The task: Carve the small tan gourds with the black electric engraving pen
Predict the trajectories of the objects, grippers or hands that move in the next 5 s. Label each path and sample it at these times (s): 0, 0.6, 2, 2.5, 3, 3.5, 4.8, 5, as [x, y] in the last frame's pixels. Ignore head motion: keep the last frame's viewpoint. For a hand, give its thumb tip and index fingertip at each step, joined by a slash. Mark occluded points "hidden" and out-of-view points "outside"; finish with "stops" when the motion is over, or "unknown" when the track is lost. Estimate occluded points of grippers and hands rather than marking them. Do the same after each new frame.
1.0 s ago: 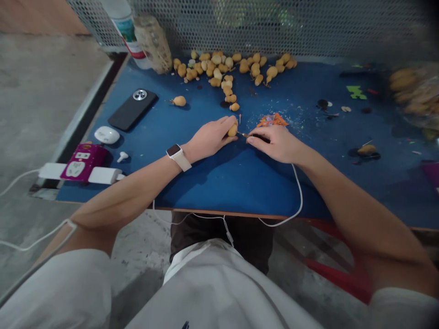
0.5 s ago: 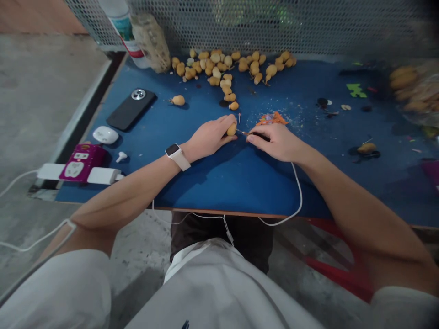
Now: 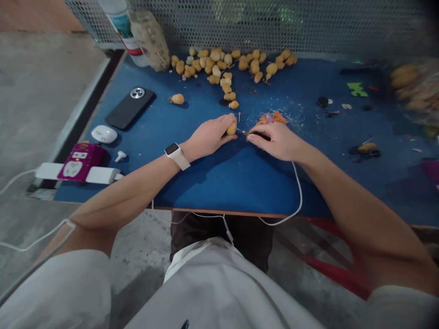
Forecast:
small tan gourd: [231, 129] [232, 128] [232, 129] [232, 129] [225, 129] [224, 129] [221, 120] [223, 127]
black electric engraving pen: [258, 135] [258, 135] [257, 137] [258, 136] [261, 135] [263, 136] [272, 122] [269, 124]
thin metal engraving bit: [239, 131] [239, 130] [239, 131] [239, 131] [241, 129] [243, 127] [255, 107] [252, 110]
left hand: [234, 135]/[233, 129] [234, 136]/[233, 129] [234, 136]/[231, 130] [233, 138]/[232, 132] [230, 139]/[225, 137] [231, 141]/[225, 138] [220, 131]/[223, 129] [218, 133]/[223, 131]
right hand: [244, 137]/[248, 145] [243, 138]/[249, 145] [243, 138]/[248, 146] [244, 138]/[245, 144] [244, 137]/[248, 145] [251, 138]/[251, 132] [259, 123]/[260, 120] [257, 125]/[257, 123]

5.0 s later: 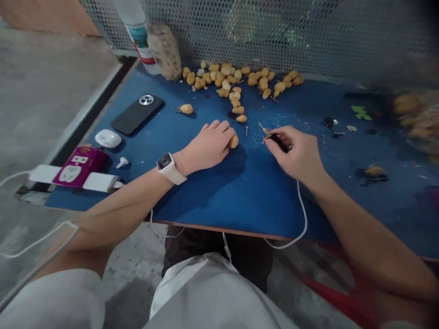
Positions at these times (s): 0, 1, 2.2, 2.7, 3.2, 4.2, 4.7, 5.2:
small tan gourd: [233, 142] [237, 129] [237, 129] [237, 129] [237, 129] [230, 135] [216, 121] [231, 143]
black electric engraving pen: [277, 141] [267, 146] [265, 146] [265, 146] [265, 147] [263, 154] [267, 147] [260, 157]
thin metal engraving bit: [261, 125] [251, 135] [247, 134] [247, 135] [247, 137] [240, 143] [248, 134] [239, 147]
left hand: [225, 144]/[230, 143] [129, 161]/[125, 153] unknown
right hand: [266, 141]/[265, 138] [255, 148]/[255, 144] [253, 147]/[253, 145] [253, 148]/[253, 146] [253, 148]/[252, 146] [249, 156]/[246, 149] [254, 148]/[249, 144] [247, 158]/[243, 154]

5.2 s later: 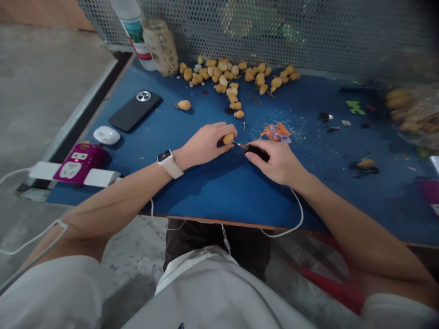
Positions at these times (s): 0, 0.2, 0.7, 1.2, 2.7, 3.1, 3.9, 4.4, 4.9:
right hand: [244, 153]/[241, 150] [244, 153]/[241, 150] [245, 151]/[242, 150] [245, 152]/[241, 151] [244, 151]/[243, 154] [245, 151]/[244, 156] stops

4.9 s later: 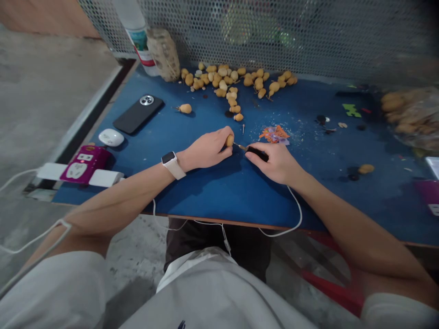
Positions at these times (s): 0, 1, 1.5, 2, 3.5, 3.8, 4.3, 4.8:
small tan gourd: [230, 141] [226, 131] stops
black electric engraving pen: [257, 153] [264, 146] [262, 149] [262, 149] [263, 142] [264, 142] [271, 138] [274, 137]
white cable with inline switch: [227, 244] [227, 244] [227, 244] [227, 244] [222, 230] [218, 225] [269, 210] [248, 164]
thin metal engraving bit: [236, 144] [235, 135] [236, 136] [237, 136] [234, 144] [234, 144] [234, 144] hidden
left hand: [229, 147]/[230, 143] [228, 138]/[229, 135] [229, 138]/[230, 134] [230, 140]/[231, 136] [228, 256]/[231, 247] [227, 253]/[228, 246] [267, 217]/[265, 211] [250, 172]/[256, 162]
right hand: [243, 153]/[246, 159] [253, 148]/[254, 138] [250, 153]/[255, 146] [250, 153]/[255, 145] [258, 142]/[260, 136] [259, 141]/[259, 135] [265, 134]/[267, 130] [268, 130]/[271, 128]

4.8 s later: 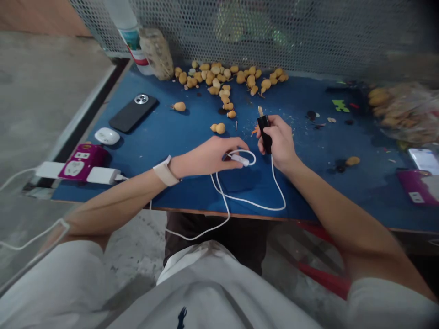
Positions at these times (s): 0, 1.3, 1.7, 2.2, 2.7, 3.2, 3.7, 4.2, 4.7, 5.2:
black electric engraving pen: [265, 133] [251, 143] [251, 148] [251, 148] [251, 147] [250, 150] [248, 151] [249, 147] [248, 151] [257, 162]
white cable with inline switch: [240, 159] [254, 189] stops
left hand: [242, 166]/[248, 157] [231, 137]/[236, 134] [235, 142]/[239, 143] [232, 143]/[237, 145] [233, 142]/[236, 145] [236, 145]/[236, 149] [237, 142]/[230, 150] [238, 142]/[234, 147] [238, 145]/[232, 153] [239, 144]/[234, 152]
right hand: [258, 126]/[262, 125] [240, 146]/[240, 141] [237, 149]/[242, 147] [237, 148]/[244, 150] [240, 147]/[241, 148] [240, 148]/[240, 152] [239, 147]/[239, 151] [240, 147]/[241, 151] [240, 149]/[239, 153] [235, 153]/[240, 161]

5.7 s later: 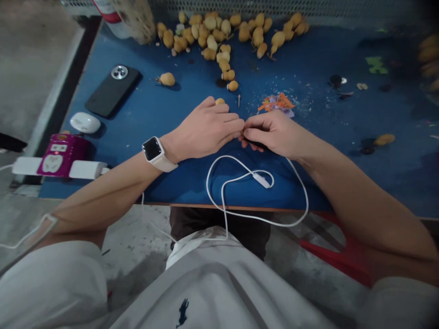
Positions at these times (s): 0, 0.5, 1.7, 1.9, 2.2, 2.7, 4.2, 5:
black electric engraving pen: [257, 143] [252, 128] [252, 131] [250, 132] [251, 132] [250, 134] hidden hidden
left hand: [240, 133]/[230, 139] [236, 124]/[228, 135] [238, 125]/[229, 132] [237, 124]/[227, 135] [239, 123]/[227, 135] [240, 122]/[227, 136] [227, 111]/[224, 109] [231, 117]/[224, 117]
right hand: [231, 134]/[241, 144] [242, 130]/[237, 128] [240, 131]/[236, 133] [240, 132]/[236, 132] [240, 132]/[237, 132] [239, 134]/[235, 133] [232, 114]/[230, 115] [225, 110]/[224, 114]

